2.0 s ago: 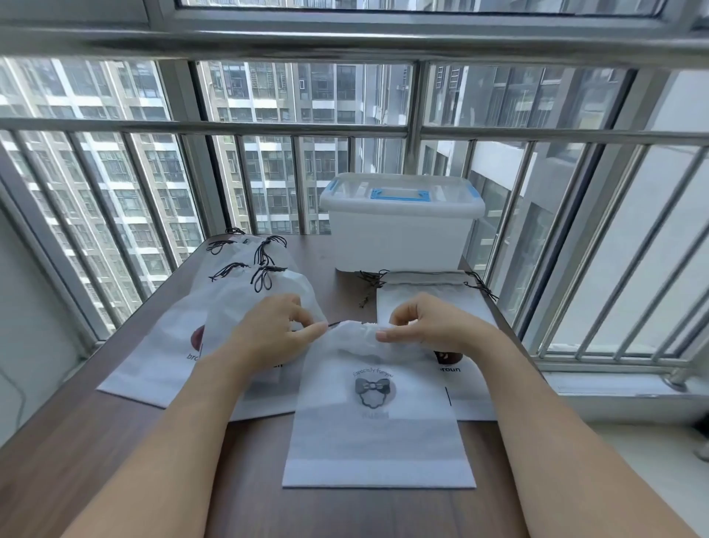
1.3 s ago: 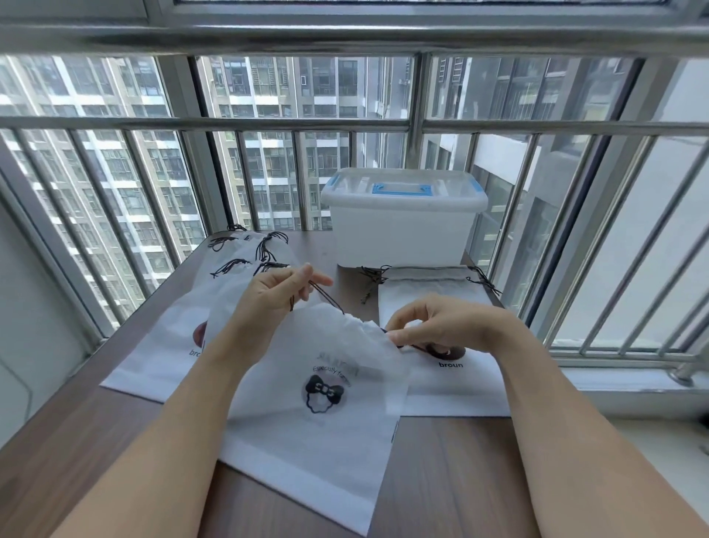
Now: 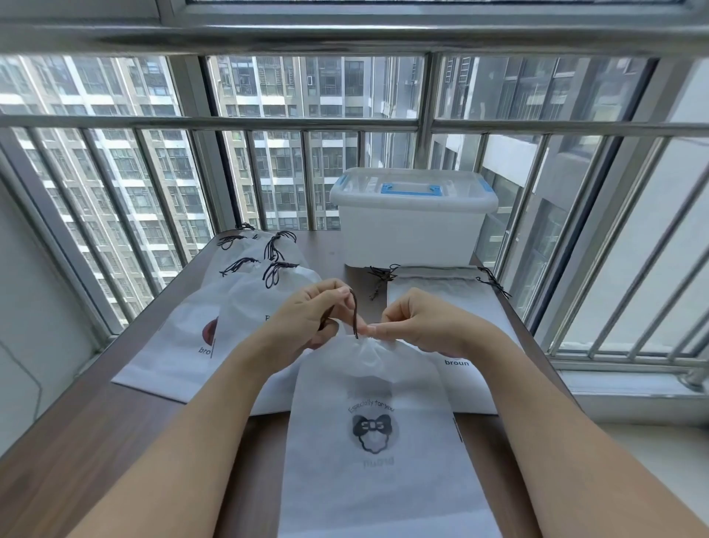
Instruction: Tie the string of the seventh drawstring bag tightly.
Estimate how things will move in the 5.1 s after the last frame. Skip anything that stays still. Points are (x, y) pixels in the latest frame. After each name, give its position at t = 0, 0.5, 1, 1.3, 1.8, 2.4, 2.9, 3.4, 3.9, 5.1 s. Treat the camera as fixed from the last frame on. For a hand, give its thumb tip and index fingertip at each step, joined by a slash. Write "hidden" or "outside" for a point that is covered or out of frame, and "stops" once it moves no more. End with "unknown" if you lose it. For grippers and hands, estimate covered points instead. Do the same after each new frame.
white drawstring bag with black bow print: (374, 438) (398, 424) (400, 430) (401, 429) (395, 429) (404, 427) (403, 422) (383, 423) (374, 419) (349, 418)
left hand: (343, 290)/(345, 307) (358, 290)/(379, 304) (371, 300)/(378, 328) (375, 297)/(375, 327) (374, 312)/(383, 319) (370, 302)/(388, 328) (360, 301)/(388, 304) (360, 297)/(370, 300) (366, 299)/(372, 296) (366, 292)/(370, 283)
right hand: (359, 335)/(402, 345) (360, 303)/(365, 302) (373, 310)/(374, 310) (374, 304)/(372, 306) (386, 283)/(392, 292) (396, 266)/(395, 248) (372, 278)/(368, 278) (380, 284)/(370, 281) (357, 322)/(382, 321) (370, 279)/(351, 292)

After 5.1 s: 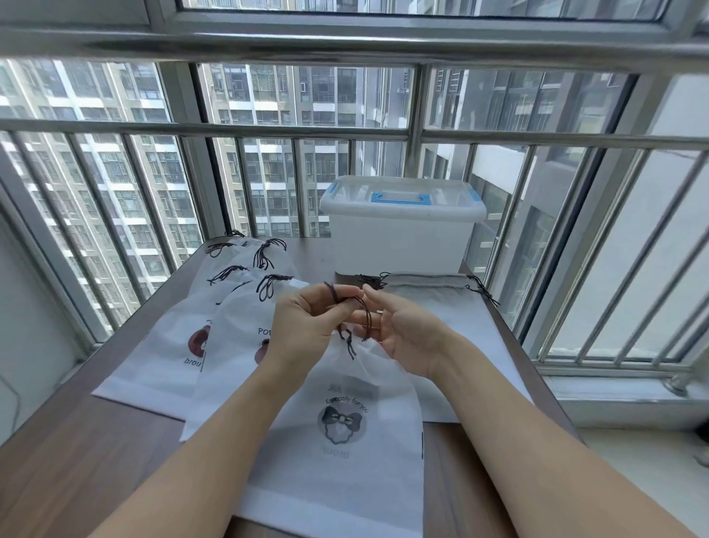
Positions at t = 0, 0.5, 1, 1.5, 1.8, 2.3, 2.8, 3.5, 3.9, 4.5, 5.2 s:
white drawstring bag with black bow print: (338, 429) (339, 432) (344, 433) (353, 416) (354, 419) (365, 428) (357, 433) (375, 430) (370, 437) stops
left hand: (355, 301)/(359, 292) (352, 302)/(354, 290) (332, 302)/(318, 301) (290, 279)/(299, 283) (359, 344)/(329, 342) (357, 310)/(360, 329) (348, 301)/(360, 311) (356, 305)/(369, 316) (360, 307)/(375, 316) (361, 315)/(377, 320) (358, 314)/(368, 317)
right hand: (359, 288)/(340, 301) (388, 273)/(363, 273) (397, 284)/(393, 273) (408, 268)/(402, 280) (356, 350)/(371, 343) (347, 316)/(368, 340) (350, 316)/(357, 327) (366, 298)/(363, 300) (371, 287)/(371, 304) (374, 296)/(374, 298) (378, 292)/(387, 300)

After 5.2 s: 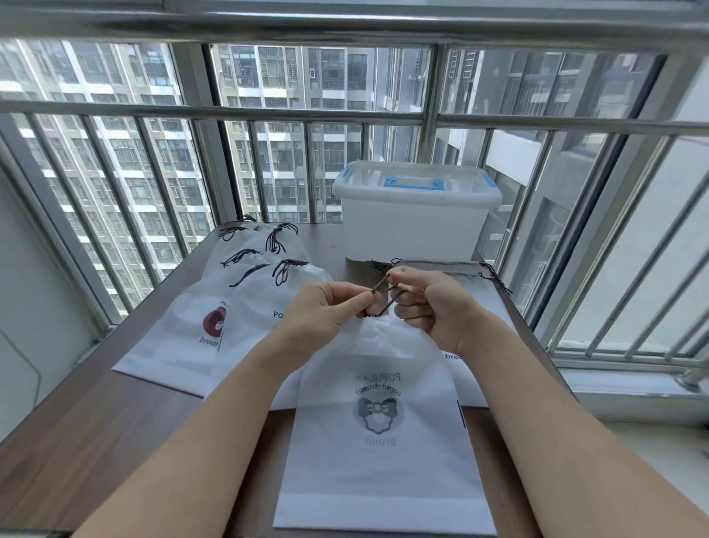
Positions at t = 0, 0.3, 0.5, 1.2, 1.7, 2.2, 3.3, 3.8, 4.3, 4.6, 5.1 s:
white drawstring bag with black bow print: (378, 417) (375, 414) (373, 413) (375, 422) (373, 414) (370, 414) (372, 407) (373, 407) (380, 399) stops
left hand: (370, 297)/(381, 301) (364, 294)/(367, 281) (362, 298)/(372, 295) (376, 316)/(380, 315) (348, 289)/(367, 302) (358, 290)/(370, 302) (374, 298)/(366, 296) (352, 295)/(360, 295) (356, 292)/(362, 286) (358, 292)/(364, 286) (356, 297)/(363, 274)
right hand: (391, 277)/(400, 284) (387, 279)/(390, 278) (388, 285)/(384, 273) (366, 292)/(357, 292) (369, 296)/(371, 297) (367, 305)/(370, 312) (364, 301)/(367, 308) (374, 306)/(362, 303) (361, 309)/(366, 307) (361, 306)/(368, 304) (353, 307)/(348, 310)

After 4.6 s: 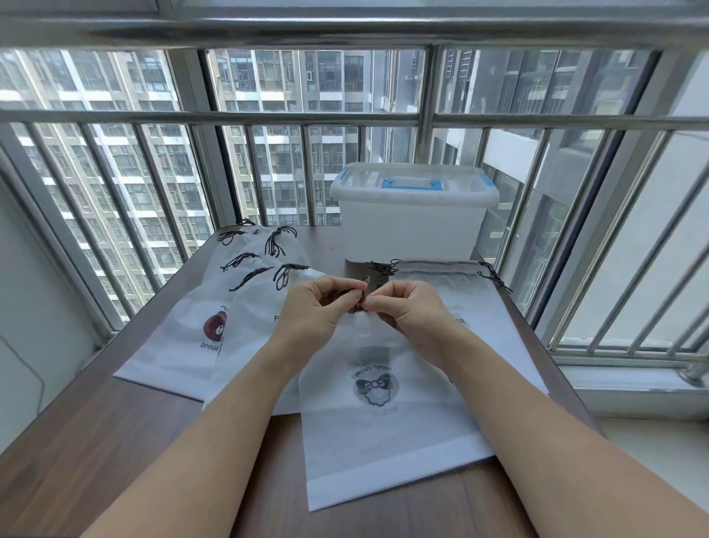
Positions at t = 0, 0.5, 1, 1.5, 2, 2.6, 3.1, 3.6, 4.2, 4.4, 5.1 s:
white drawstring bag with black bow print: (378, 396) (377, 397) (363, 399) (366, 400) (366, 401) (375, 402) (378, 402) (375, 397) (360, 413) (374, 407) (371, 408)
right hand: (361, 308)/(367, 306) (353, 309)/(348, 312) (367, 301)/(354, 301) (379, 298)/(375, 297) (377, 299)/(366, 289) (369, 300)/(359, 301) (359, 306)/(364, 306) (371, 306)/(369, 301) (370, 305)/(376, 305) (384, 292)/(383, 297) (369, 305)/(364, 296)

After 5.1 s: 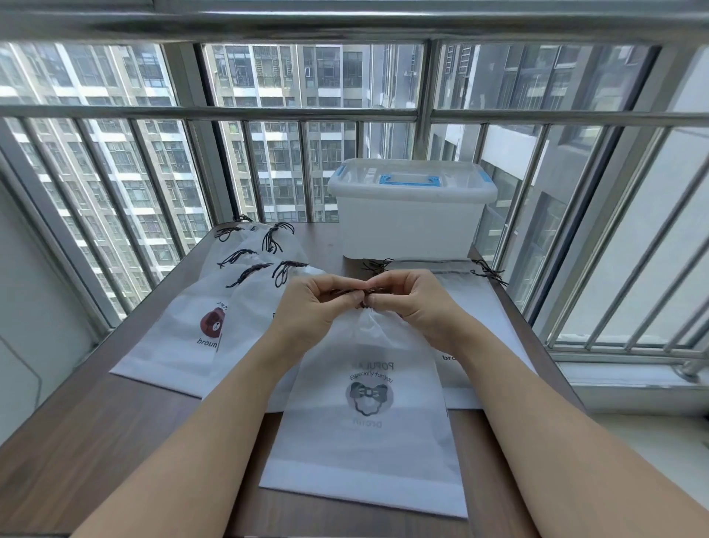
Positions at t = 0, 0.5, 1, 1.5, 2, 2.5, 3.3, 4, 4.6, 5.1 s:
white drawstring bag with black bow print: (368, 404) (352, 410) (360, 407) (363, 400) (351, 410) (374, 400) (358, 398) (357, 394) (364, 393) (359, 406)
left hand: (359, 297)/(365, 285) (358, 296)/(364, 284) (358, 296)/(363, 284) (358, 297)/(362, 284) (364, 303)/(369, 290) (354, 290)/(352, 272) (360, 293)/(361, 293) (357, 293)/(363, 292) (344, 283)/(355, 291) (335, 279)/(332, 267)
right hand: (367, 301)/(361, 292) (369, 297)/(363, 298) (375, 293)/(358, 282) (383, 283)/(374, 271) (368, 290)/(372, 307) (362, 297)/(360, 305) (362, 286)/(356, 296) (366, 284)/(367, 296) (369, 282)/(366, 299) (364, 287)/(367, 309)

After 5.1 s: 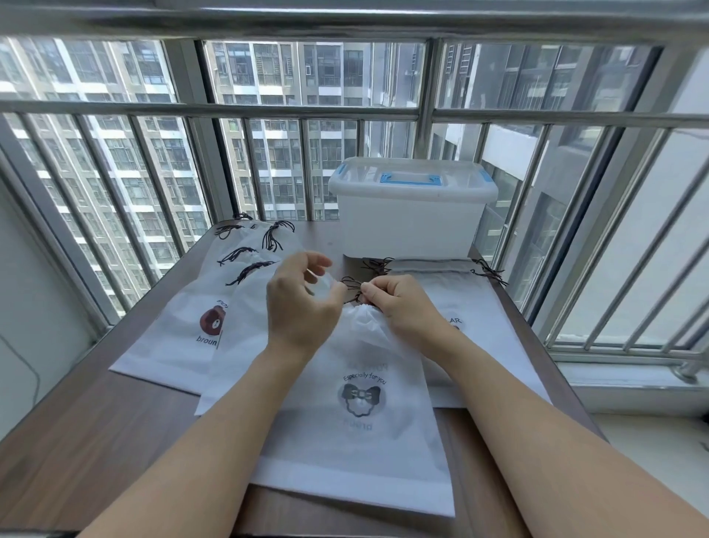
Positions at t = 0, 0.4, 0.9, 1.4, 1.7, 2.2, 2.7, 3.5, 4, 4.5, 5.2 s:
white drawstring bag with black bow print: (358, 405) (358, 404) (383, 394) (386, 398) (388, 407) (381, 406) (368, 410) (369, 389) (382, 375) (354, 360) (275, 328)
left hand: (335, 277)/(332, 266) (363, 297)/(372, 286) (357, 289)/(371, 294) (352, 287)/(365, 290) (351, 296)/(361, 300) (356, 300)/(364, 288) (358, 292)/(367, 287) (341, 280)/(341, 287) (323, 271)/(329, 278) (355, 272)/(336, 260) (261, 299)/(206, 269)
right hand: (364, 285)/(367, 308) (365, 278)/(365, 303) (369, 278)/(369, 294) (365, 288)/(364, 295) (358, 292)/(361, 301) (364, 287)/(373, 311) (358, 283)/(367, 311) (380, 267)/(375, 288) (398, 250)/(398, 268) (381, 279)/(379, 282) (306, 360)/(298, 323)

